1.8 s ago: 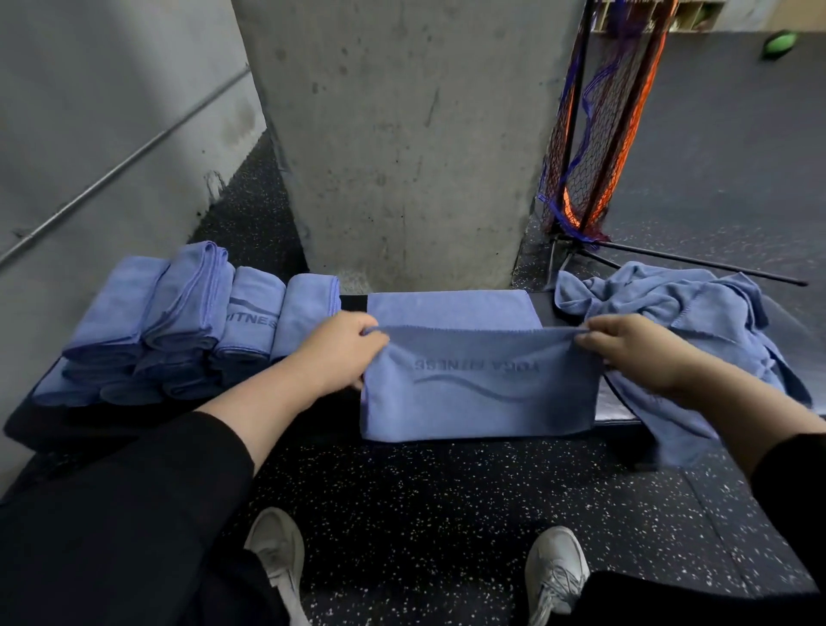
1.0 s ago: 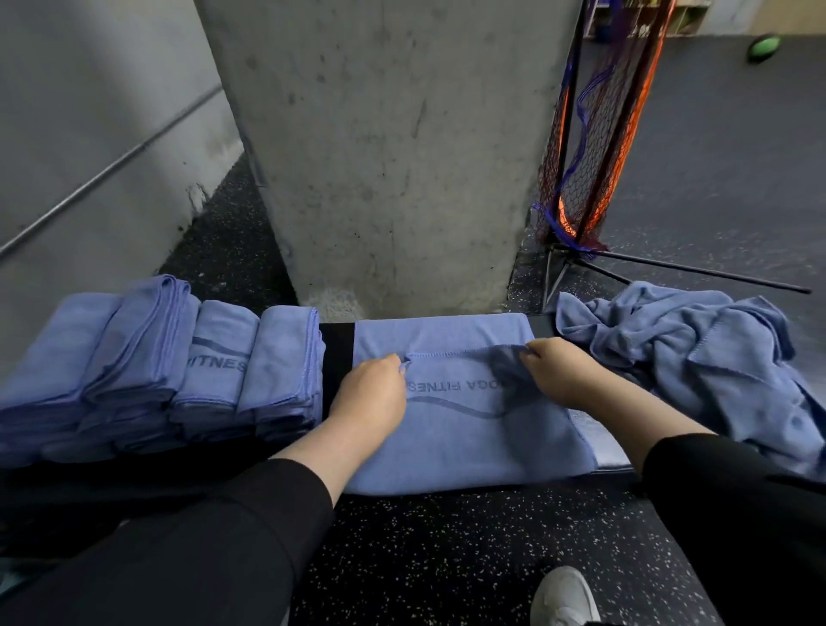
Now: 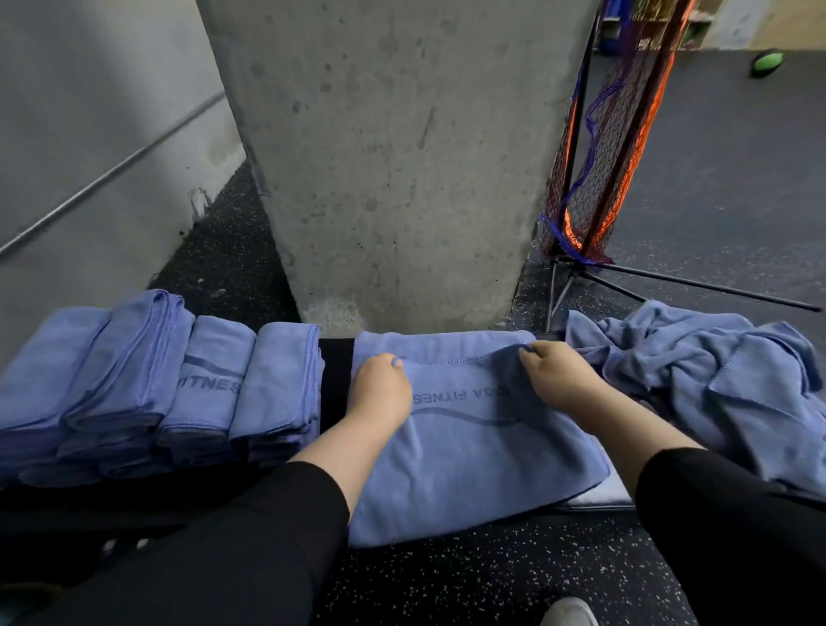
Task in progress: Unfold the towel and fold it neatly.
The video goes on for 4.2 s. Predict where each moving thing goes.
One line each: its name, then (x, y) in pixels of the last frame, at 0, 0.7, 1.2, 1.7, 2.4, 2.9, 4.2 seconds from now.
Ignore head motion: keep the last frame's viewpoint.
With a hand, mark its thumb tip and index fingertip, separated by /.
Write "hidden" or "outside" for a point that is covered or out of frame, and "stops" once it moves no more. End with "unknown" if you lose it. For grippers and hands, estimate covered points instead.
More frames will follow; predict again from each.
blue towel with Yoga Fitness logo: (471, 436) (469, 471) (462, 454) (465, 460) (469, 461) (465, 431) (576, 521)
left hand: (390, 355)/(393, 380) (376, 408)/(367, 441) (381, 370)/(383, 378) (369, 370)/(382, 371) (390, 368)/(395, 371) (377, 306)/(366, 313) (285, 273)/(307, 310)
right hand: (524, 347)/(534, 372) (564, 416)/(570, 438) (556, 356)/(557, 374) (563, 352)/(566, 370) (534, 379)/(535, 369) (577, 325)/(599, 330) outside

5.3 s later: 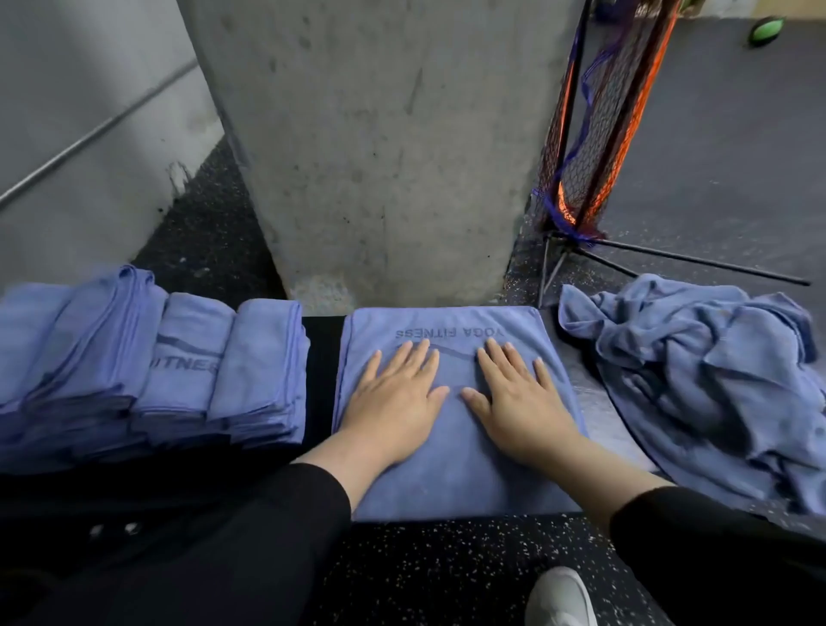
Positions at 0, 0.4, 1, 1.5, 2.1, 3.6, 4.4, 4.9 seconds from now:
blue towel with Yoga Fitness logo: (456, 413) (455, 398) (449, 395) (449, 380) (461, 444) (451, 397) (444, 393) (448, 383)
left hand: (442, 381)/(432, 343) (440, 362)/(430, 327) (427, 476)/(426, 422) (357, 432)/(368, 439) (354, 441)/(318, 443) (426, 385)/(420, 347) (409, 393)/(395, 389) (428, 397)/(426, 356)
right hand: (465, 385)/(483, 343) (466, 362)/(475, 327) (480, 507)/(470, 452) (528, 460)/(511, 431) (597, 430)/(618, 443) (462, 393)/(472, 358) (487, 367)/(474, 346) (454, 362)/(463, 323)

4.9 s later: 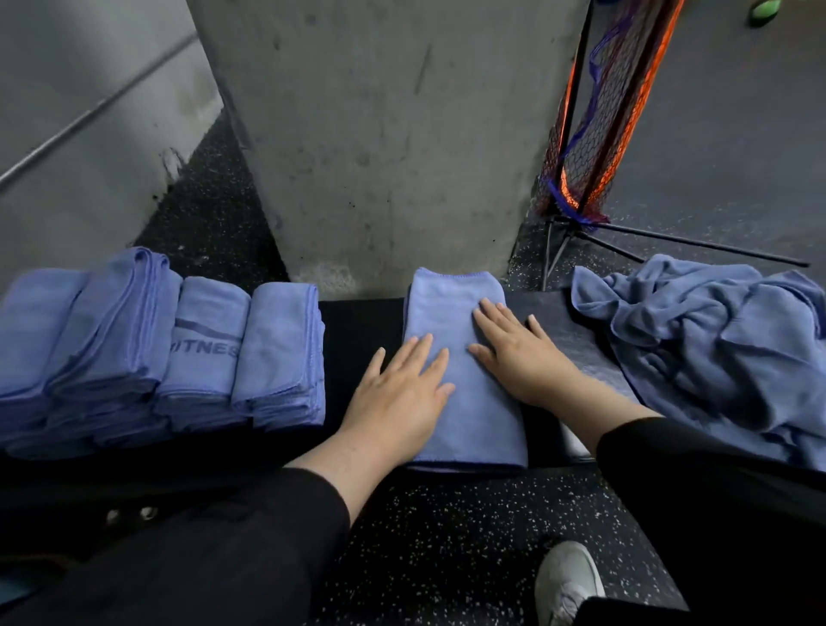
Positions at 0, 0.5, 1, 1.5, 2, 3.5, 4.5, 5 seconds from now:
blue towel with Yoga Fitness logo: (465, 368) (458, 360) (456, 349) (464, 414) (458, 396) (450, 392) (463, 376) (471, 350)
left hand: (447, 381)/(443, 341) (458, 436)/(458, 380) (432, 447)/(434, 402) (434, 425)/(404, 446) (408, 353)/(395, 370) (428, 459)/(431, 411) (444, 414)/(439, 352) (479, 352)/(450, 351)
right hand: (470, 346)/(477, 308) (510, 490)/(490, 421) (512, 415)/(518, 422) (521, 438)/(522, 446) (490, 357)/(511, 375) (495, 439)/(488, 418) (481, 415)/(474, 356) (496, 305)/(495, 289)

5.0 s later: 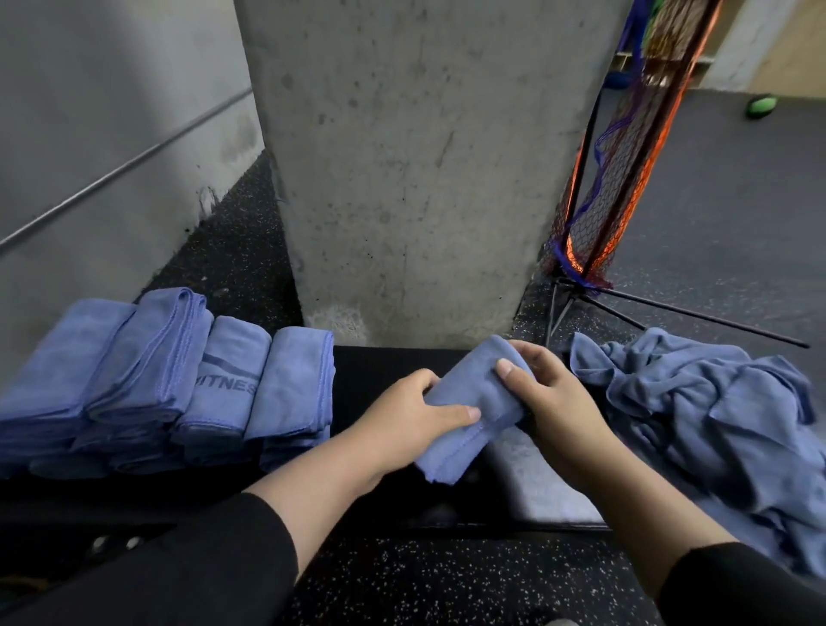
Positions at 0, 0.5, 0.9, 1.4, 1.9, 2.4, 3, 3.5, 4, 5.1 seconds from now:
blue towel with Yoga Fitness logo: (472, 403) (463, 391) (440, 361) (323, 342) (289, 355) (258, 308) (260, 361) stops
blue towel: hidden hidden hidden hidden hidden hidden hidden (704, 409) (722, 411) (482, 366)
left hand: (479, 409)/(452, 404) (463, 423)/(451, 409) (436, 400)/(401, 374) (186, 316)/(213, 309) (246, 376)/(244, 352) (288, 318)/(291, 318) (525, 371)/(513, 377) (582, 398)/(567, 396) (594, 398)/(581, 396) (452, 300)/(463, 329)
right hand: (498, 366)/(498, 350) (479, 355)/(458, 363) (424, 342)/(420, 347) (304, 317)/(313, 331) (253, 336)/(264, 306) (323, 321)/(323, 319) (612, 373)/(615, 376) (740, 405)/(752, 407) (805, 367)/(803, 380) (488, 312)/(498, 274)

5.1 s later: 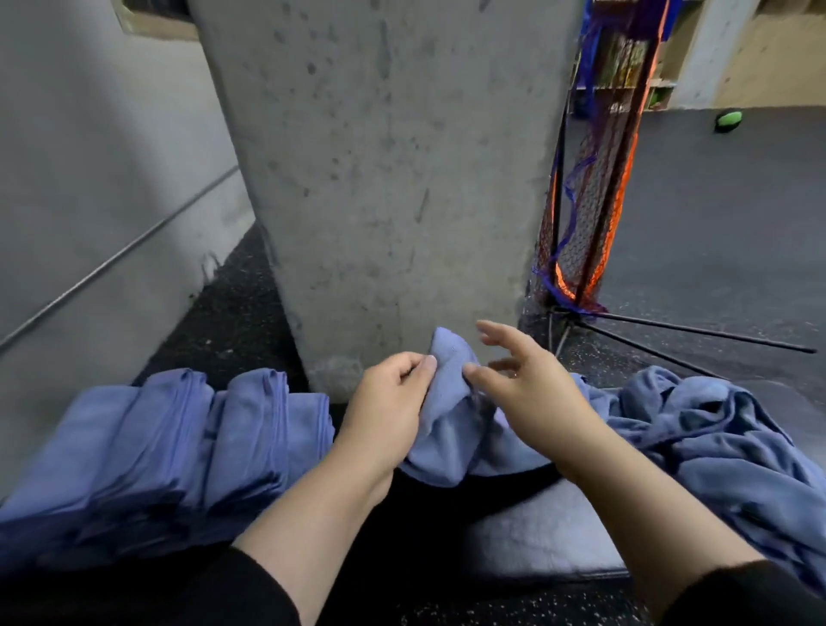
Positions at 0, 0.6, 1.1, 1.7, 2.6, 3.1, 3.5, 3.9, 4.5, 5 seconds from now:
blue towel: (465, 419) (424, 420) (442, 423) (451, 427) (475, 432) (488, 482) (480, 482) (492, 460) (478, 453) (483, 456)
left hand: (429, 359)/(441, 386) (360, 339)/(374, 352) (341, 365)/(345, 378) (239, 312)/(262, 336) (382, 295)/(350, 272) (425, 475)/(418, 457) (374, 511)/(379, 500) (391, 421)/(392, 428) (421, 475)/(422, 462) (461, 437)/(457, 414)
right hand: (465, 366)/(471, 327) (424, 384)/(450, 380) (508, 359)/(525, 357) (639, 353)/(627, 351) (558, 311)/(564, 334) (554, 485)/(590, 494) (556, 446)/(586, 467) (553, 372)/(547, 398) (517, 495)/(551, 496) (486, 411)/(501, 434)

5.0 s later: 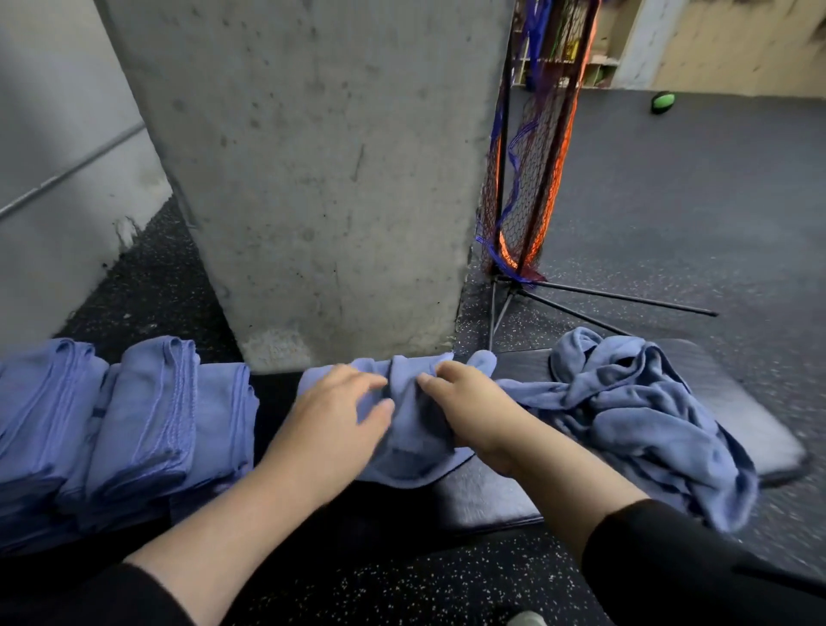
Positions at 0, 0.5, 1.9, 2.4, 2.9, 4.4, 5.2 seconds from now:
blue towel: (413, 419) (413, 419) (436, 385) (429, 399) (443, 386) (452, 371) (441, 374)
left hand: (390, 402)/(387, 379) (394, 400)/(391, 419) (452, 420)/(434, 416) (409, 357)/(414, 376) (455, 413)/(431, 370) (474, 398)/(440, 346) (453, 379)/(435, 370)
right hand: (417, 375)/(432, 397) (440, 425)/(444, 402) (458, 359)/(443, 363) (442, 351)/(434, 368) (466, 335)/(455, 350) (493, 336)/(470, 344) (469, 345)/(473, 358)

